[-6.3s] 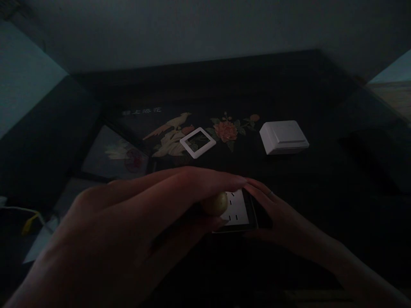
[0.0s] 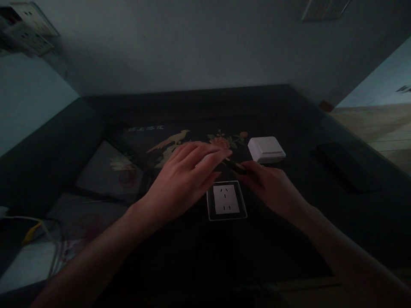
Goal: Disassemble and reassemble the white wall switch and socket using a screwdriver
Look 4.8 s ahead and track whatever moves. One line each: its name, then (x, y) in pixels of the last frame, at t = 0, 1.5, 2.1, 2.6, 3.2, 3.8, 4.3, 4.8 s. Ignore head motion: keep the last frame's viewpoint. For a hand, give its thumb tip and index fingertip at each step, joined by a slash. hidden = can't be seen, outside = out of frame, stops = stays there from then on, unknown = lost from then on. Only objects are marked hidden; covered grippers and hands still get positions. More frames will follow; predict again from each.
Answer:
white square faceplate frame: hidden (211, 150) (234, 170) (236, 181) (243, 222) (240, 190) (230, 187) (225, 203)
left hand: (216, 170)/(229, 155) (204, 166)/(203, 133) (221, 191)/(223, 136) (225, 202)/(232, 157) (219, 244)/(251, 186) (209, 192)/(218, 166) (214, 192)/(213, 196) (207, 184)/(214, 186)
right hand: (239, 176)/(238, 171) (250, 179)/(250, 170) (259, 178)/(252, 159) (245, 200)/(247, 158) (276, 246)/(241, 168) (252, 210)/(245, 162) (237, 214)/(247, 174) (246, 226)/(238, 177)

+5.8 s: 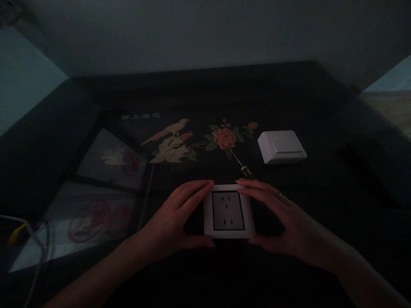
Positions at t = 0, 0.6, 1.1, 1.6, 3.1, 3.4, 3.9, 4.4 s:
white wall socket box: (228, 210) (228, 210) (228, 210) (228, 210) (228, 211) (227, 210) (225, 219) (224, 220)
left hand: (214, 243)/(216, 185) (213, 241)/(216, 186) (210, 244)/(208, 181) (206, 221)/(210, 185) (218, 238)/(221, 189) (212, 232)/(219, 188) (215, 233)/(216, 190) (214, 226)/(214, 192)
right hand: (248, 232)/(236, 192) (249, 231)/(234, 191) (246, 235)/(236, 188) (246, 232)/(234, 188) (245, 229)/(232, 189) (244, 231)/(231, 191) (240, 250)/(228, 193) (241, 232)/(228, 197)

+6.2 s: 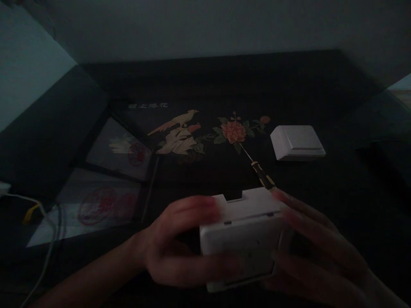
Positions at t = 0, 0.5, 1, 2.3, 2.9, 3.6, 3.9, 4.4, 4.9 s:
white square faceplate frame: (246, 252) (239, 202) (243, 204) (238, 231) (236, 217) (238, 236) (238, 237) (242, 219) (316, 185)
white wall socket box: (245, 237) (239, 218) (243, 225) (238, 228) (236, 212) (236, 223) (237, 222) (241, 214) (314, 186)
right hand: (271, 273)/(270, 252) (253, 225)/(245, 197) (254, 230)/(249, 203) unknown

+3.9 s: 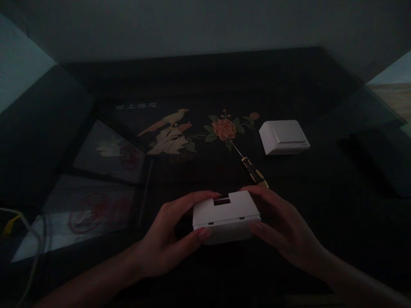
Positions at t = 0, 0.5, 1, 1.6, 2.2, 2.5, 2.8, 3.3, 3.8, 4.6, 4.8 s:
yellow and black screwdriver: (247, 164) (247, 164) (247, 164) (247, 164) (247, 164) (247, 164) (247, 159) (259, 158) (267, 152) (268, 163) (268, 163)
white square faceplate frame: (227, 231) (231, 213) (301, 176) (298, 173) (298, 170) (303, 168) stops
white wall socket box: (226, 216) (230, 208) (297, 176) (296, 175) (296, 171) (301, 170) stops
left hand: (211, 228)/(218, 197) (217, 239)/(209, 170) (269, 200)/(268, 144) (280, 194)/(280, 154) (278, 190)/(281, 159) (256, 179)/(267, 161) (214, 190)/(226, 185) (214, 199)/(227, 202) (215, 204)/(228, 208) (205, 250)/(194, 251) (206, 252)/(194, 252)
right hand: (240, 222)/(236, 198) (245, 199)/(237, 182) (326, 190)/(311, 152) (312, 189)/(305, 158) (309, 183)/(307, 155) (317, 181)/(307, 168) (246, 178)/(244, 170) (245, 173)/(248, 160) (245, 177)/(246, 175) (213, 242)/(231, 246) (212, 242)/(230, 248)

